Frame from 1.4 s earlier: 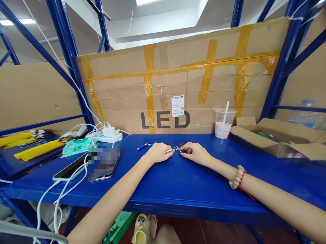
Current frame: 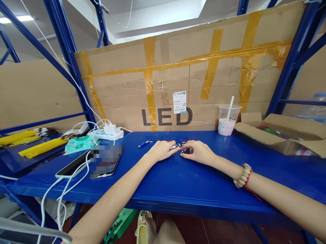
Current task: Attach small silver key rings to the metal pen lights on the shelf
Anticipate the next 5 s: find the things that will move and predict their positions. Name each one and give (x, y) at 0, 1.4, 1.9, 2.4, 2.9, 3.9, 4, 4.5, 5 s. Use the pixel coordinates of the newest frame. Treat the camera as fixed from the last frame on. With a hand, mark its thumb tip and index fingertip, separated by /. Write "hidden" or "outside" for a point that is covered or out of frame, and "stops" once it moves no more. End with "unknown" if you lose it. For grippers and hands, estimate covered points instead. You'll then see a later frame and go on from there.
silver metal pen light: (174, 147) (174, 145) (176, 147) (178, 146) (179, 144) (184, 154) stops
left hand: (179, 149)/(173, 149) (178, 147)/(173, 148) (180, 148)/(178, 150) (181, 149)/(180, 148) (180, 145)/(182, 146) (186, 154)/(188, 157) (185, 154)/(187, 157) stops
right hand: (182, 154)/(181, 151) (181, 153)/(182, 149) (180, 150)/(184, 148) (183, 144)/(180, 142) (185, 143)/(182, 142) (188, 153)/(192, 159) (187, 153)/(192, 160) (185, 153)/(187, 159) (185, 153)/(184, 159)

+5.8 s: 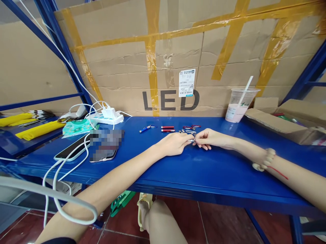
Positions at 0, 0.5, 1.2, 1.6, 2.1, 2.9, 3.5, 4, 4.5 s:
left hand: (191, 141)/(193, 142) (189, 139)/(191, 138) (189, 139)/(191, 137) (189, 139)/(191, 134) (189, 140)/(191, 136) (191, 140)/(195, 139) (191, 138)/(193, 138) (191, 137)/(190, 139) (191, 138)/(189, 139)
right hand: (194, 142)/(195, 147) (192, 139)/(194, 144) (191, 138)/(195, 146) (192, 140)/(189, 145) (192, 139)/(188, 144) (195, 139)/(194, 145) (196, 136)/(194, 142) stops

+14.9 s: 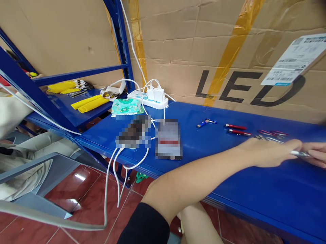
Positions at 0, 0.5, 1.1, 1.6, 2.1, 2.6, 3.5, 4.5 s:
silver metal pen light: (298, 154) (298, 150) (299, 141) (296, 140) (306, 143) (310, 148) (300, 160) (305, 154)
left hand: (297, 157)/(295, 154) (303, 154)/(299, 148) (306, 147)/(300, 144) (305, 146)/(293, 142) (315, 149)/(298, 149) (324, 154)/(302, 152) (310, 165)/(295, 164) (315, 157)/(300, 159)

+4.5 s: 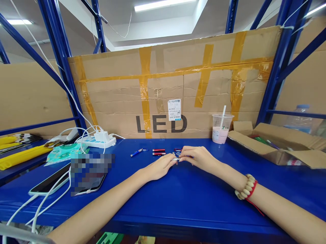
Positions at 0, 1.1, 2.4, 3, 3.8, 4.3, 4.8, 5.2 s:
silver metal pen light: (176, 160) (174, 155) (171, 152) (173, 155) (175, 154) (173, 154) (174, 160) (175, 161)
left hand: (176, 160)/(177, 164) (174, 156)/(180, 155) (171, 153)/(174, 152) (173, 157)/(178, 155) (174, 156)/(179, 154) (175, 156)/(178, 154) (174, 161)/(177, 160) (176, 163)/(176, 163)
right hand: (180, 159)/(180, 160) (178, 153)/(181, 161) (178, 156)/(176, 152) (179, 156)/(178, 155) (181, 154)/(179, 153) (181, 154)/(179, 153) (181, 159)/(180, 159) (180, 160)/(181, 161)

